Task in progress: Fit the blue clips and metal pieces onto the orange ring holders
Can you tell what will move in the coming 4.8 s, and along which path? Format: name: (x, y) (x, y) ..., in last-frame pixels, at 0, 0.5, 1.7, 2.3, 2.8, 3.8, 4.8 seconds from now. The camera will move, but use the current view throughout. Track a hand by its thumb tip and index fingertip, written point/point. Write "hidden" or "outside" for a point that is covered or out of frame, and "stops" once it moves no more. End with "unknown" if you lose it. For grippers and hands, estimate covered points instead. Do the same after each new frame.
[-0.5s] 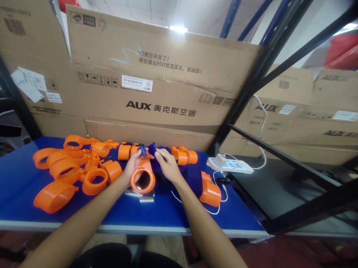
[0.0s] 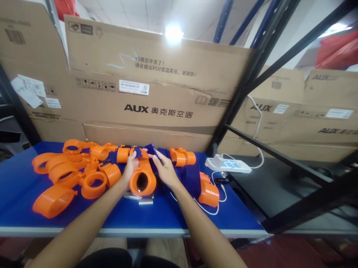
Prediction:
orange ring holder: (143, 177) (142, 168) (154, 168) (152, 165) (148, 153) (148, 153) (154, 161)
large blue plastic clip: (151, 150) (162, 153) (150, 153) (153, 155) (151, 160) (150, 159) (158, 145)
left hand: (137, 149)/(147, 150) (133, 147)/(139, 148) (143, 154)/(142, 150) (141, 155)/(140, 144) (144, 155)/(138, 144) (145, 156)/(140, 150) (151, 164)/(151, 151)
right hand: (153, 155)/(149, 147) (169, 147)/(160, 148) (156, 158)/(156, 152) (153, 161)/(154, 149) (151, 166)/(152, 152) (153, 166)/(152, 151) (164, 152)/(160, 160)

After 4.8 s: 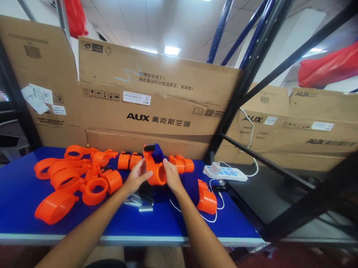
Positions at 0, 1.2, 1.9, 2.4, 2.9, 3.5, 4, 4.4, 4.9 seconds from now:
orange ring holder: (155, 168) (167, 151) (149, 146) (114, 141) (110, 149) (105, 158) stops
orange ring holder: (101, 159) (101, 159) (103, 157) (94, 139) (107, 133) (134, 143) (153, 151) (149, 162) (141, 167)
large blue plastic clip: (158, 153) (164, 138) hidden hidden hidden hidden hidden hidden hidden
left hand: (151, 171)/(151, 159) (163, 188)/(165, 186) (103, 153)/(98, 148) (98, 141)/(94, 137) (110, 137)/(107, 131) (136, 144)/(134, 139) (152, 154)/(148, 146) (145, 154)/(148, 152) (137, 157)/(137, 157)
right hand: (163, 160)/(159, 167) (176, 154)/(170, 153) (152, 147)/(149, 149) (116, 138)/(117, 147) unknown

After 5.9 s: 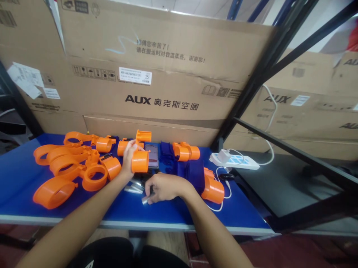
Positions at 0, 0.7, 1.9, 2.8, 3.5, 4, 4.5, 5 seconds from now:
orange ring holder: (140, 156) (139, 155) (142, 157) (143, 170) (145, 168) stops
silver metal strip: (146, 200) (154, 162) (159, 145) (164, 143) (162, 144) (161, 146) (159, 144) (158, 144)
left hand: (137, 143)/(137, 142) (135, 143)/(137, 143) (138, 144)/(138, 145) (146, 149)/(148, 146) (143, 145)/(144, 147) (146, 146)/(145, 145) (143, 144)/(142, 144) (144, 145)/(142, 144)
right hand: (150, 204)/(149, 196) (159, 164)/(158, 166) (163, 148)/(162, 149) (168, 146)/(167, 148) (166, 147)/(165, 150) (164, 148)/(163, 151) (168, 147)/(165, 144) (167, 148)/(164, 144)

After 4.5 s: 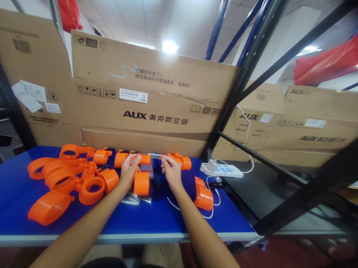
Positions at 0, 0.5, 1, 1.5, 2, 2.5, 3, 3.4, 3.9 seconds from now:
orange ring holder: (142, 178) (142, 179) (141, 178) (141, 179) (137, 179) (137, 178) (142, 183) (145, 183) (148, 184)
silver metal strip: (154, 155) (153, 155) (151, 155) (148, 155) (143, 154) (144, 154) (147, 156) stops
black plastic piece: hidden hidden hidden hidden hidden (159, 174) (153, 161) (151, 161) (150, 161)
left hand: (140, 156)/(139, 155) (140, 156)/(139, 155) (140, 156)/(140, 157) (142, 157)/(142, 158) (138, 156)/(138, 157) (138, 155)/(138, 157) (144, 160)/(144, 158) (146, 161)/(144, 158) (147, 162)/(144, 159)
right hand: (162, 158)/(159, 155) (161, 159)/(159, 155) (158, 161)/(155, 156) (154, 165)/(151, 157) (154, 184)/(149, 168) (156, 175)/(156, 172) (156, 166)/(157, 164) (157, 165)/(155, 163) (160, 164)/(156, 161)

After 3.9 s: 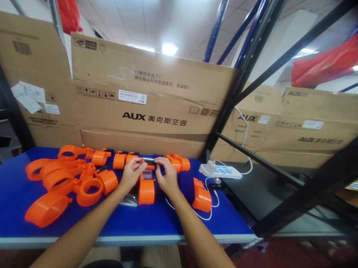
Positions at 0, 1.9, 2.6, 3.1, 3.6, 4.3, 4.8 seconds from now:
orange ring holder: (147, 185) hidden (137, 178) (137, 180) (138, 180) (142, 180) (147, 181)
black plastic piece: (149, 162) hidden (143, 157) (144, 158) (145, 159) stops
small blue plastic clip: hidden hidden (159, 170) (158, 164) (164, 164) (157, 161) (156, 161)
right hand: (159, 165)/(155, 162) (159, 176)/(160, 170) (161, 171)/(159, 168) (159, 165)/(154, 165) (160, 162)/(164, 160) (159, 161)/(159, 158) (155, 164)/(155, 161)

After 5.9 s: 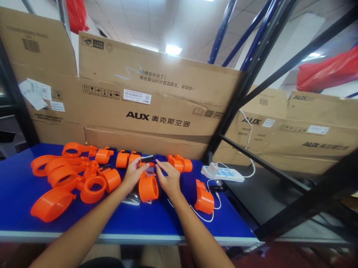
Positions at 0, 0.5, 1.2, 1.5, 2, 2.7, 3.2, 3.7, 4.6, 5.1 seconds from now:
orange ring holder: (148, 182) (149, 184) (148, 190) (150, 191) (144, 192) (140, 183) stops
small blue plastic clip: (157, 159) (156, 160) (155, 163) (154, 165) (151, 165) (139, 159) stops
large blue plastic clip: hidden hidden hidden hidden hidden hidden hidden hidden (176, 178) (165, 162)
left hand: (150, 164)/(148, 159) (149, 164)/(148, 159) (154, 169)/(154, 157) (153, 171)/(154, 158) (151, 166)/(153, 159) (141, 156)/(144, 154) (141, 156)/(144, 155) (142, 157)/(144, 154) (144, 158)/(145, 155) (142, 156)/(144, 155)
right hand: (158, 166)/(154, 160) (157, 168)/(153, 161) (161, 162)/(158, 156) (158, 163)/(155, 158) (153, 165)/(153, 159) (175, 158)/(174, 155) (180, 161)/(188, 156) (178, 160)/(183, 156) (176, 181)/(179, 174) (163, 155)/(159, 157)

